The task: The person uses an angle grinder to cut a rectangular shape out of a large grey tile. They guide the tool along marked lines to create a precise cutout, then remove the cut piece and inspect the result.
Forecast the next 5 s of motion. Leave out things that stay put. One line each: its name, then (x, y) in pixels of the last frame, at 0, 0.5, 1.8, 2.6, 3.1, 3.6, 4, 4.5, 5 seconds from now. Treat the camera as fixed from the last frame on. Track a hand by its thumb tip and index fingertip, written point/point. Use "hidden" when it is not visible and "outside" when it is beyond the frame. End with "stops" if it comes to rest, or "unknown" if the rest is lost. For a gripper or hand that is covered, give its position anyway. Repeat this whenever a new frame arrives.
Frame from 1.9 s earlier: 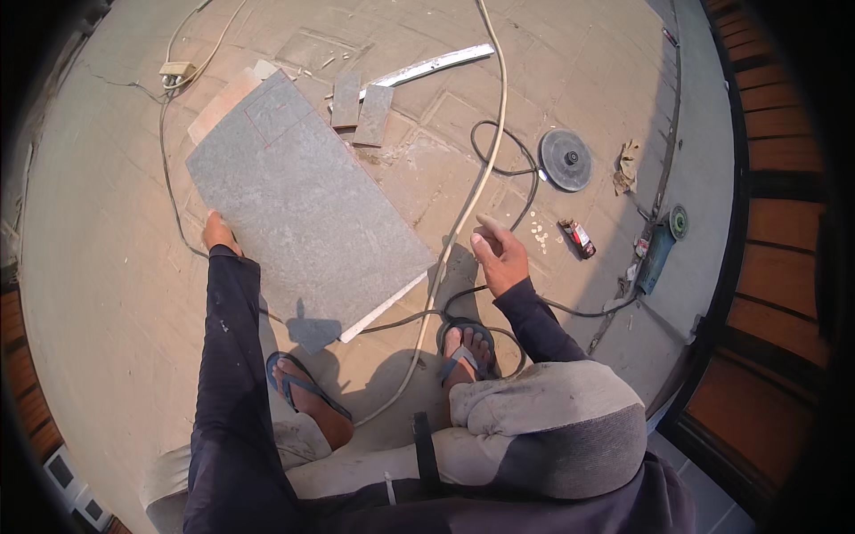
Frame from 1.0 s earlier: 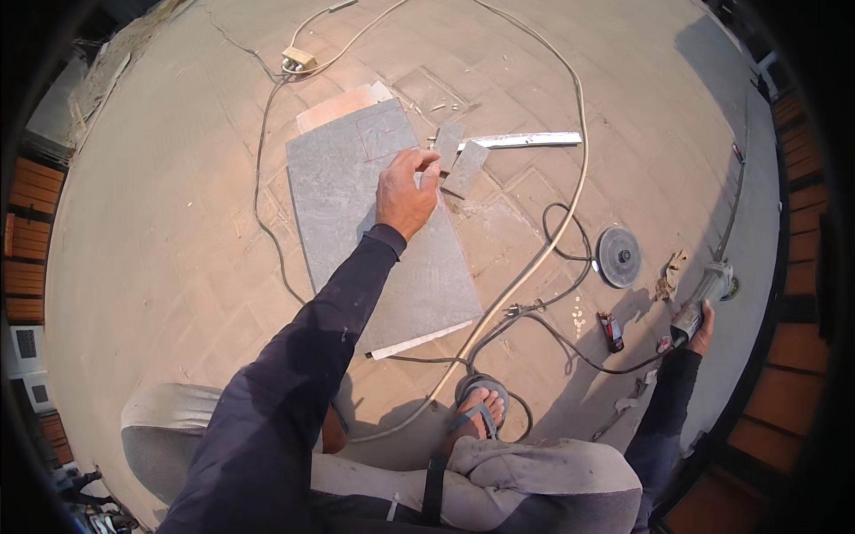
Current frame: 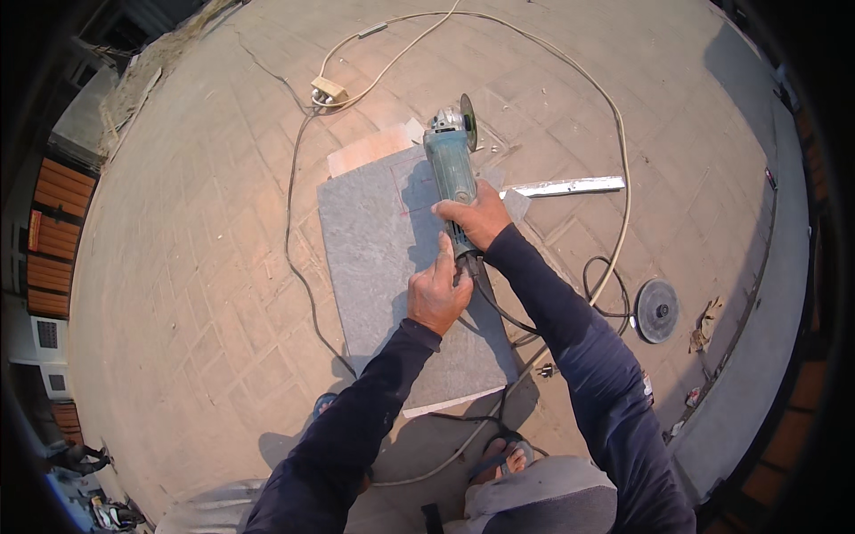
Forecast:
teal angle grinder: (453, 174) (422, 177) stops
left hand: (458, 271)/(443, 231) (428, 256)/(410, 239) (447, 258)/(419, 235) stops
right hand: (437, 209)/(457, 196) (412, 215)/(439, 191) (412, 201)/(440, 185) stops

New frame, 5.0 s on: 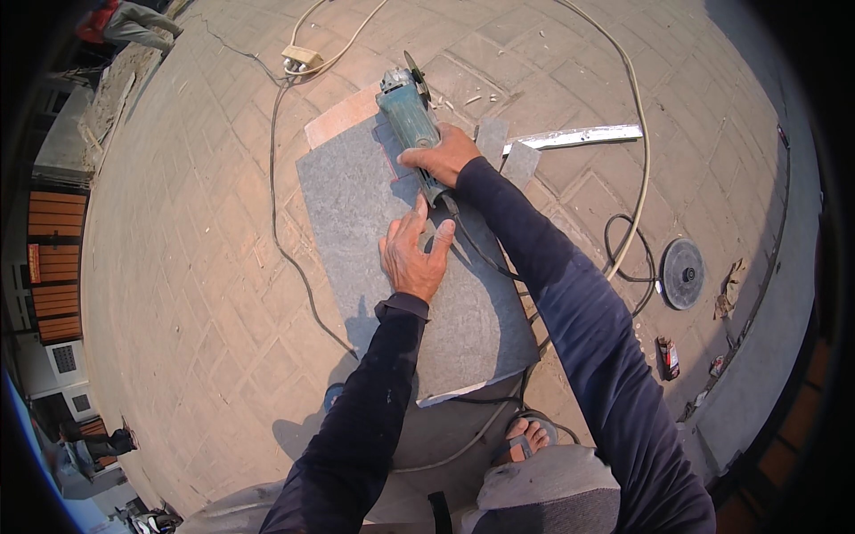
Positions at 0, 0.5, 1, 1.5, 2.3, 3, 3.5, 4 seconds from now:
left hand: (454, 225)/(421, 200) (454, 225)/(418, 199) (454, 225)/(420, 199) (454, 225)/(418, 199) (448, 225)/(421, 200) (440, 225)/(420, 201) (427, 226)/(416, 202) (426, 224)/(416, 205)
right hand: (403, 163)/(435, 140) (403, 163)/(436, 138) (402, 162)/(436, 137) (401, 161)/(434, 142) (403, 159)/(433, 145) (405, 164)/(436, 153) (407, 170)/(438, 154) (410, 175)/(440, 159)

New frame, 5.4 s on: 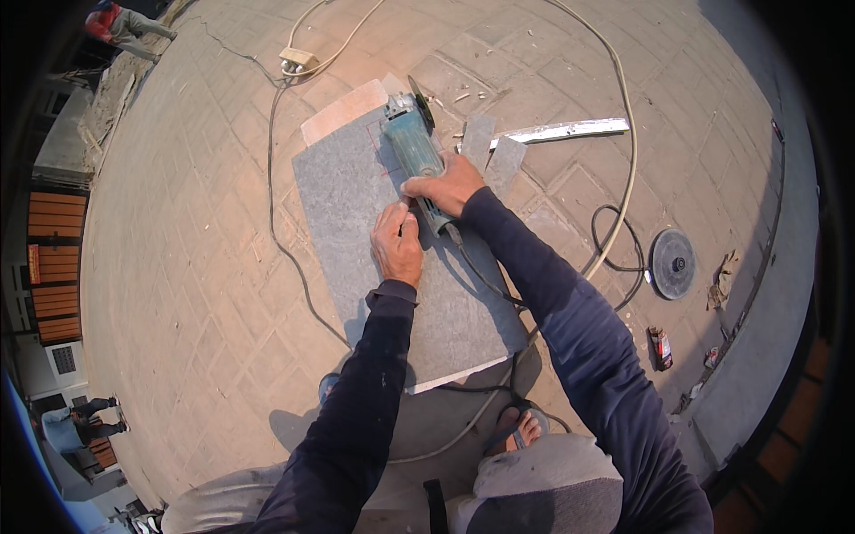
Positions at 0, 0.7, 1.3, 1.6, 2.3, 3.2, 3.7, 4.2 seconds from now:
teal angle grinder: (417, 154) (418, 158) (422, 164) (425, 168) (428, 175) (432, 183) (433, 190) (436, 193)
right hand: (408, 191)/(441, 166) (409, 196)/(437, 173) (414, 202)/(440, 184) (416, 208)/(444, 185) (420, 217)/(442, 195) (426, 227)/(449, 204) (429, 233)/(450, 210) (430, 238)/(453, 214)

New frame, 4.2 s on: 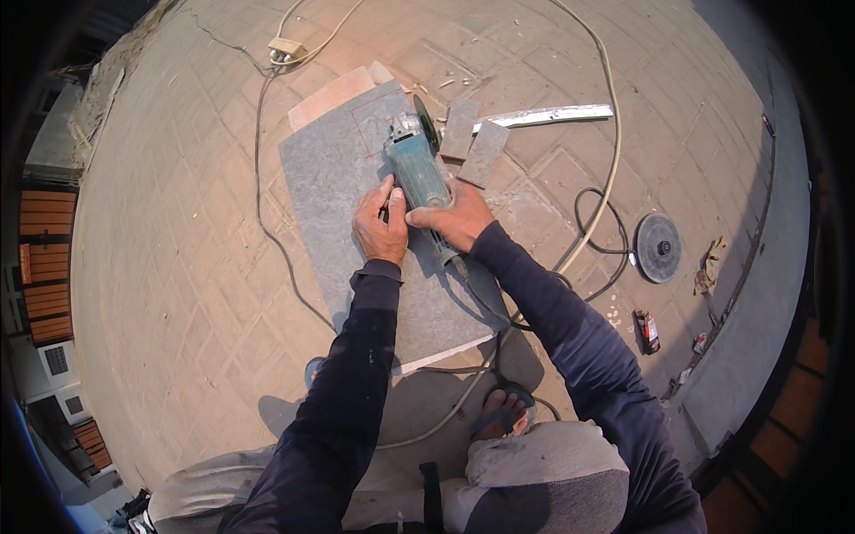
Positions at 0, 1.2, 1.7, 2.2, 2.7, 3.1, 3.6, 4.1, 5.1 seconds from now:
teal angle grinder: (419, 175) (426, 192) (430, 199) (432, 207) (435, 210) (439, 218) (441, 222) (445, 226) (509, 183)
large grey tile: (386, 224) (386, 224) (386, 224) (386, 224) (386, 224) (386, 224) (386, 224) (386, 224) (378, 185)
left hand: (396, 192)/(391, 179) (388, 191)/(387, 181) (385, 193)/(387, 185) (383, 193)/(387, 185) (383, 192)/(387, 184) (383, 192)/(387, 184) (384, 191)/(386, 183) (389, 195)/(388, 184) (315, 217)/(316, 233)
right hand: (413, 218)/(437, 196) (423, 238)/(445, 209) (424, 245)/(449, 218) (427, 257)/(455, 225) (430, 262)/(456, 231) (434, 268)/(456, 239) (436, 273)/(457, 243) (441, 278)/(464, 245) (497, 238)/(509, 213)

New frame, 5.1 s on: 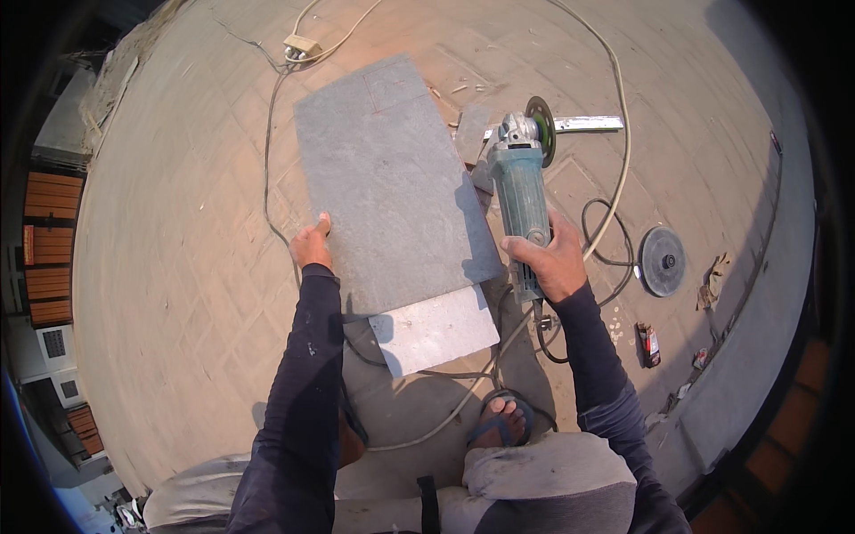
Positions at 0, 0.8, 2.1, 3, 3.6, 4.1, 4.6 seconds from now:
teal angle grinder: (521, 191) (442, 176) (445, 182) (447, 189) (450, 196) (453, 202) (456, 209)
left hand: (325, 214)/(326, 230) (334, 214)/(325, 211) (333, 215)/(322, 214) (335, 213)/(316, 216) stops
right hand: (507, 244)/(520, 221) (431, 219)/(458, 193) (436, 228)/(456, 207) (441, 237)/(460, 210) (441, 245)/(467, 219) (445, 253)/(470, 226) (447, 259)/(471, 229)

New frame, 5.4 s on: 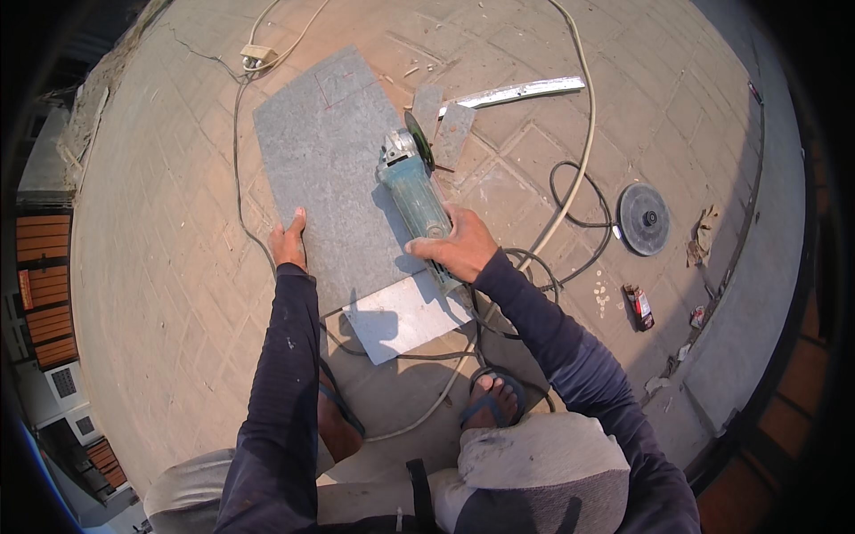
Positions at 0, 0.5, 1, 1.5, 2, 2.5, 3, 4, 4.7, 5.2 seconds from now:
teal angle grinder: (417, 196) (420, 202) (423, 207) (425, 213) (430, 220) (434, 227) (436, 235) (445, 249) (447, 258) (451, 265)
right hand: (412, 250)/(434, 220) (415, 256)/(437, 225) (418, 263)/(443, 232) (422, 269)/(446, 237) (425, 276)/(451, 242) (430, 284)/(453, 246) (432, 291)/(451, 255) (440, 303)/(463, 263) (445, 315)/(462, 276) (448, 324)/(464, 280)

